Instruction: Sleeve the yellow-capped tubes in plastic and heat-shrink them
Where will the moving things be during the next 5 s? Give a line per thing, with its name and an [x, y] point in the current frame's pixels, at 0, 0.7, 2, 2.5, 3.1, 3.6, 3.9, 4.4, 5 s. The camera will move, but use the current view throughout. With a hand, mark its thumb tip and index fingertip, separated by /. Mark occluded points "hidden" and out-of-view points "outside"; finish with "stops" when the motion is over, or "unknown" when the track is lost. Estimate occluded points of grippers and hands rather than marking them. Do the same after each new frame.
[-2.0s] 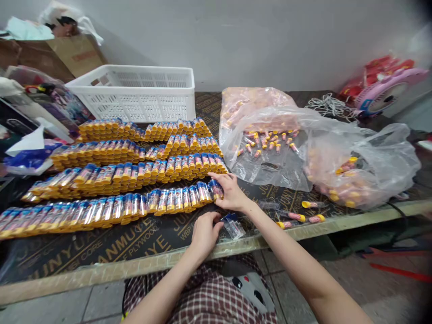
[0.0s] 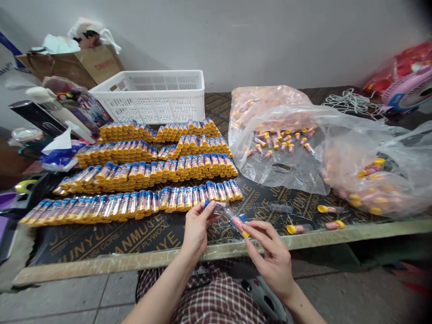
yellow-capped tube: [238, 223] [231, 225] [237, 235] [249, 188] stops
yellow-capped tube: [329, 209] [329, 209] [329, 209] [329, 209] [329, 209] [271, 208] [256, 215] [239, 222] [245, 237]
blue-topped plastic sleeve: [216, 208] [218, 213] [236, 229] [248, 186] stops
blue-topped plastic sleeve: hidden hidden hidden hidden [240, 221] [233, 214] [225, 208] [229, 214] [243, 232]
left hand: [216, 203]/[215, 206] [219, 205]/[218, 208] [246, 234]/[244, 234] [237, 222]/[234, 220] [233, 223]/[233, 224] [236, 219]/[227, 213] [225, 206]/[222, 208] [222, 203]/[223, 207] [249, 228]/[246, 228]
right hand: [250, 241]/[243, 226] [247, 243]/[237, 228] [248, 255]/[241, 212] [251, 195]/[242, 173] [331, 210]/[317, 201] [276, 215]/[271, 207] [265, 228]/[261, 215] [253, 238]/[244, 223] [254, 253]/[244, 215]

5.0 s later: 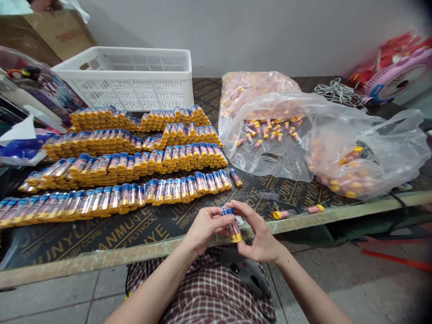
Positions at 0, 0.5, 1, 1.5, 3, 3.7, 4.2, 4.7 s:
yellow-capped tube: [233, 226] [234, 224] [233, 222] [237, 175] [240, 177] stops
yellow-capped tube: [314, 209] [314, 209] [314, 209] [314, 209] [258, 202] [249, 207] [245, 211] [236, 216]
blue-topped plastic sleeve: [231, 221] [232, 219] [231, 216] [236, 173] [239, 176] stops
blue-topped plastic sleeve: hidden hidden hidden hidden [229, 209] [222, 204] [218, 201] [218, 202]
left hand: [237, 217]/[234, 217] [239, 217]/[236, 214] [238, 214]/[235, 214] [226, 212]/[223, 210] [224, 209]/[227, 210] [224, 205]/[219, 201] [215, 196]/[214, 201] [210, 194]/[211, 199]
right hand: [242, 239]/[232, 204] [243, 238]/[235, 202] [243, 237]/[236, 199] [237, 184]/[226, 161] [262, 210]/[260, 202] [258, 218]/[254, 209] [255, 228]/[253, 215] [247, 231]/[241, 219]

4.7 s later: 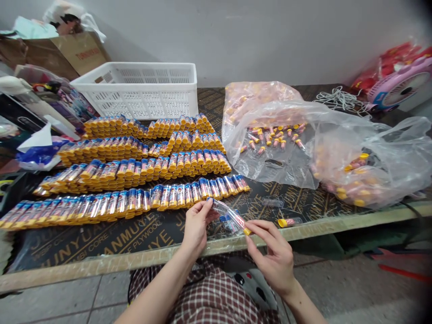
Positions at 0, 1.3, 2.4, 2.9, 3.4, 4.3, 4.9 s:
yellow-capped tube: [240, 222] [239, 235] [246, 183] stops
yellow-capped tube: [289, 221] [289, 221] [289, 221] [289, 221] [277, 218] [246, 222] [230, 225]
blue-topped plastic sleeve: [222, 208] [237, 228] [246, 181] stops
left hand: [214, 200]/[215, 205] [245, 230]/[244, 225] [231, 216]/[227, 210] [227, 217]/[224, 219] [228, 215]/[225, 219] [218, 200]/[216, 209] [235, 219]/[236, 220]
right hand: [251, 238]/[245, 226] [248, 250]/[242, 211] [250, 191]/[243, 167] [278, 197]/[271, 190] [279, 222]/[273, 219] [254, 240]/[252, 228] [245, 240]/[242, 208]

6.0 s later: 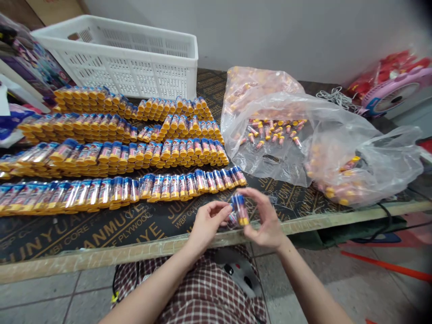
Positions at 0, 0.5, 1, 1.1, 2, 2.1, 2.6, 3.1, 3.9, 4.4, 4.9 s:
yellow-capped tube: [240, 209] [241, 174] stops
yellow-capped tube: hidden hidden hidden hidden hidden hidden hidden [264, 162] [261, 195] [259, 221] [231, 225]
blue-topped plastic sleeve: [240, 206] [240, 173] stops
blue-topped plastic sleeve: hidden hidden hidden hidden hidden hidden hidden [229, 209] [224, 210] [220, 210] [225, 218]
left hand: [232, 208]/[231, 208] [226, 211]/[221, 208] [225, 211]/[221, 208] [225, 211]/[221, 208] [222, 211]/[221, 213] [223, 211]/[221, 212] [223, 211]/[221, 212] [222, 212]/[222, 214] [222, 206]/[219, 208] [213, 200]/[211, 209] [218, 203]/[215, 205]
right hand: [246, 221]/[248, 189] [242, 184]/[234, 158] [245, 182]/[237, 174] [246, 182]/[236, 175] unknown

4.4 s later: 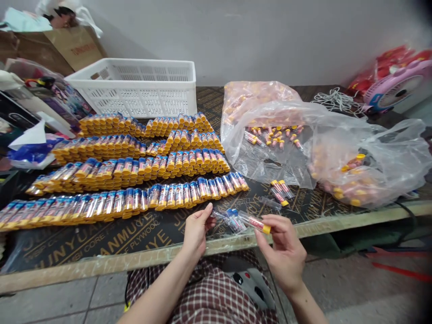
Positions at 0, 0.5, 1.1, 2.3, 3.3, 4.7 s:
yellow-capped tube: [255, 222] [230, 227] [234, 238] [242, 181] stops
yellow-capped tube: [279, 196] [279, 196] [279, 196] [279, 196] [253, 211] [231, 233]
blue-topped plastic sleeve: [220, 214] [225, 221] [232, 231] [241, 179] stops
blue-topped plastic sleeve: hidden hidden hidden [229, 217] [220, 210] [230, 227]
left hand: [215, 206]/[214, 215] [218, 208]/[217, 211] [239, 226]/[238, 229] [225, 216]/[224, 218] [220, 207]/[217, 208] [237, 226]/[236, 228]
right hand: [259, 232]/[262, 224] [241, 243]/[235, 232] [244, 252]/[235, 216] [243, 188]/[236, 164] [256, 219]/[254, 211] [241, 249]/[233, 212]

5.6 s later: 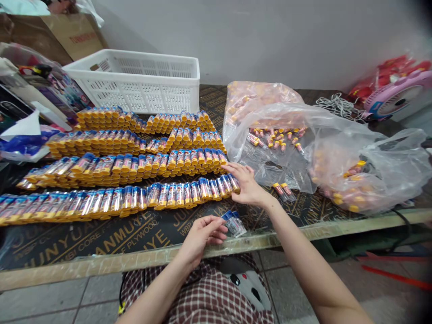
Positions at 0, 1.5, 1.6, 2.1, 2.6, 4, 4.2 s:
yellow-capped tube: [234, 184] [241, 221] [241, 220] [220, 181] [218, 184] stops
yellow-capped tube: [279, 191] [279, 191] [279, 191] [279, 189] [279, 187] [257, 213] [251, 215]
blue-topped plastic sleeve: [234, 183] [239, 217] [239, 216] [220, 179] [217, 182] stops
blue-topped plastic sleeve: hidden hidden hidden hidden [230, 217] [224, 210] [224, 208]
left hand: [225, 218]/[226, 223] [242, 215]/[245, 217] [243, 215]/[245, 219] [223, 181]/[219, 166] [230, 212]/[224, 212] [227, 213]/[218, 207] [225, 207]/[221, 207]
right hand: [235, 191]/[223, 168] [248, 236]/[247, 198] [246, 236]/[246, 198] [268, 203]/[273, 184] [274, 189]/[277, 185] [265, 224]/[264, 213] [262, 230]/[260, 220]

